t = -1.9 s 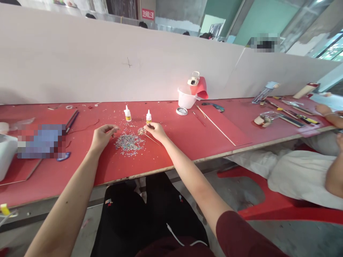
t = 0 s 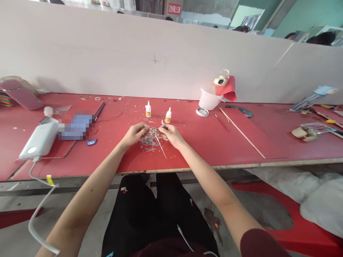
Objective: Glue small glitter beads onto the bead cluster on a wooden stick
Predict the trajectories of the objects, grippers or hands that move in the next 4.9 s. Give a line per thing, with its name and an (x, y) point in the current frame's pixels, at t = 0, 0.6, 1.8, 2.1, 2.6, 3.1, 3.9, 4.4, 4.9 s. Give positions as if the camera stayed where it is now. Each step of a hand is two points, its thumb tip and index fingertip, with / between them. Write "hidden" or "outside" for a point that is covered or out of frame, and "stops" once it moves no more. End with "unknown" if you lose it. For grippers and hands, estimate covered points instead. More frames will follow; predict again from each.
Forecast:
wooden stick with bead cluster: (158, 140) (154, 140) (145, 157) (146, 154) (146, 153) (146, 153) (146, 153) (143, 155) (143, 156)
small dark tweezers: (165, 127) (162, 128) (158, 141) (159, 142) (161, 141) (160, 144) (163, 143) (160, 146) (160, 148)
left hand: (148, 128)/(148, 132) (147, 127)/(145, 136) (145, 148)/(145, 151) (146, 146)/(146, 147) stops
right hand: (158, 128)/(161, 131) (156, 127)/(158, 131) (160, 143)/(156, 146) (159, 144)/(156, 144) (160, 144)/(159, 143) (160, 145)/(157, 144) (162, 144)/(161, 142) (159, 147)/(158, 148) (159, 149)/(158, 150)

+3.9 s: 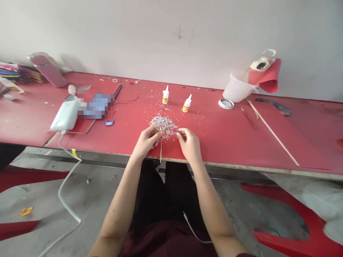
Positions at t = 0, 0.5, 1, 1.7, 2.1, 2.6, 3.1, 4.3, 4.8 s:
small dark tweezers: (178, 132) (175, 135) (175, 137) (175, 138) (175, 138) (175, 138) (175, 135) hidden hidden
right hand: (178, 133)/(177, 131) (175, 136)/(173, 137) (175, 138)/(173, 139) (174, 138)/(172, 139) (175, 139)/(172, 140) (174, 139)/(172, 140) (175, 136)/(173, 135) unknown

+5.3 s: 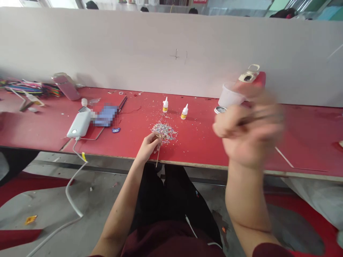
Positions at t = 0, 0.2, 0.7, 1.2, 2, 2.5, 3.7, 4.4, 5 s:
small dark tweezers: hidden hidden (174, 136) (174, 139) (173, 142) (173, 142) (171, 140) stops

